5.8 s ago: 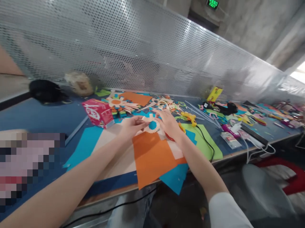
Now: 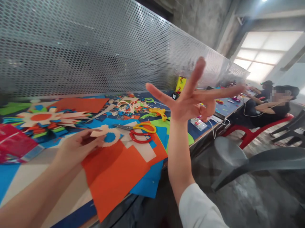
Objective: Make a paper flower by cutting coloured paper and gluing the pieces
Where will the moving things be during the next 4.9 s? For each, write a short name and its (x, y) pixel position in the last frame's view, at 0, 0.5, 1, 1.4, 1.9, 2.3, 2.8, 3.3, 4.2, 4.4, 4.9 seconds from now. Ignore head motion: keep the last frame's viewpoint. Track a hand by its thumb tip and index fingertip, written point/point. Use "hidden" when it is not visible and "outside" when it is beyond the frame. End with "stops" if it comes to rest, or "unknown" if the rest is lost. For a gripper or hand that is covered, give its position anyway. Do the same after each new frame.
cream paper flower with blue centre: (110, 137) (108, 138) (107, 139) (107, 136) (108, 135) (108, 134) (106, 135) (107, 134) (109, 131) (107, 131) (106, 133)
right hand: (201, 116)/(218, 93) (116, 113)/(116, 111) (106, 130)/(103, 133) (110, 124)/(111, 122) (107, 129)/(110, 129) (107, 130)/(109, 129) (107, 132)/(108, 129) (109, 128)/(110, 129) (110, 126)/(112, 125) (110, 127)/(111, 125) (109, 130)/(108, 127)

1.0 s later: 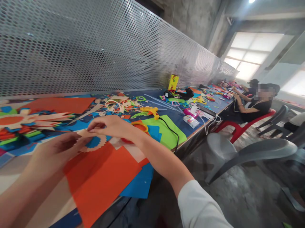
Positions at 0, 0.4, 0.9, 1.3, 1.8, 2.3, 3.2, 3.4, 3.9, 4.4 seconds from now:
cream paper flower with blue centre: (93, 141) (93, 138) (95, 136) (94, 136) (93, 137) (93, 136) (96, 132) (93, 133) (93, 135) (91, 135)
left hand: (94, 139)/(89, 142) (94, 136)/(87, 137) (93, 135)/(88, 138) (91, 134)/(88, 136) (89, 135)/(85, 137) (90, 134)/(88, 137) (89, 133)/(86, 139) (88, 133)/(84, 140) (87, 134)/(85, 139) (80, 132)/(70, 119)
right hand: (92, 132)/(89, 134) (97, 125)/(97, 123) (93, 130)/(96, 130) (94, 131)/(96, 130) (93, 133)/(94, 130) (96, 129)/(96, 130) (97, 127)/(98, 126) (97, 128)/(98, 126) (96, 131)/(95, 127) (95, 132)/(93, 127)

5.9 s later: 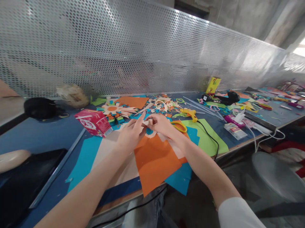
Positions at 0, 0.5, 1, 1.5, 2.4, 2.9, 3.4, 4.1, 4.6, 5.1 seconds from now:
left hand: (145, 128)/(147, 112) (143, 126)/(140, 110) (144, 126)/(144, 111) (144, 126)/(145, 111) (143, 126)/(143, 112) (138, 124)/(138, 112) (143, 124)/(140, 111) (143, 126)/(148, 113) (143, 126)/(148, 112) (143, 125)/(146, 110)

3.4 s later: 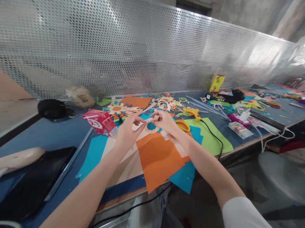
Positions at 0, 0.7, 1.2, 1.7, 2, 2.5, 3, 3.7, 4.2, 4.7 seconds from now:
left hand: (146, 123)/(144, 110) (147, 125)/(151, 112) (147, 125)/(151, 111) (147, 124)/(149, 109) (146, 124)/(148, 109) (142, 122)/(143, 110) (147, 124)/(148, 110) (146, 125)/(150, 112) (144, 123)/(148, 111) (149, 125)/(151, 111)

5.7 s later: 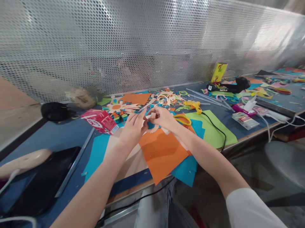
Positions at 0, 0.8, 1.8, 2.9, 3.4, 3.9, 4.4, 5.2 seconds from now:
cream paper flower with blue centre: (151, 125) (149, 123) (143, 138) (142, 118) (144, 112) (144, 113) (142, 122) (144, 120)
left hand: (144, 120)/(148, 109) (143, 117)/(143, 110) (128, 129)/(133, 115) (135, 117)/(133, 111) (143, 120)/(129, 102) (145, 118)/(141, 112) (132, 120)/(141, 114) (142, 116)/(139, 110)
right hand: (150, 121)/(149, 116) (149, 118)/(149, 114) (139, 125)/(136, 118) (155, 100)/(152, 117) (151, 113)/(154, 113) (155, 111)/(155, 112) (146, 117)/(150, 119) (156, 108)/(156, 109)

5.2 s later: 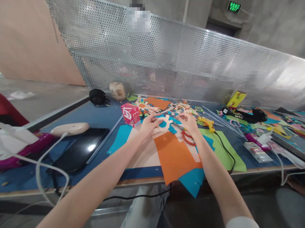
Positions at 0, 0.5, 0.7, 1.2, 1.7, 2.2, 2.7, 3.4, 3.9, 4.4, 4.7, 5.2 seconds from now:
cream paper flower with blue centre: (163, 124) (175, 118) (174, 141) stops
blue paper strip: hidden (164, 118) (164, 118) (164, 118) (164, 118) (164, 118) (165, 119) (160, 117) (157, 115) (164, 115) (171, 109) (187, 101)
left hand: (164, 120)/(162, 115) (153, 110)/(155, 111) (155, 117)/(155, 113) (162, 128)/(166, 123) (163, 129)/(165, 123) (164, 130)/(166, 129) (164, 129)/(163, 129) (162, 118)/(161, 113) (157, 115)/(147, 105) (157, 113)/(153, 117) (150, 109)/(151, 109) (161, 121)/(162, 120)
right hand: (177, 117)/(176, 117) (180, 116)/(181, 118) (175, 131)/(176, 134) (174, 128)/(175, 129) (185, 113)/(188, 121) (174, 127)/(169, 122) (171, 130)/(168, 125) (170, 124)/(165, 120) (174, 121)/(171, 112) (181, 116)/(180, 112) (185, 113)/(186, 110) (197, 109)/(198, 106)

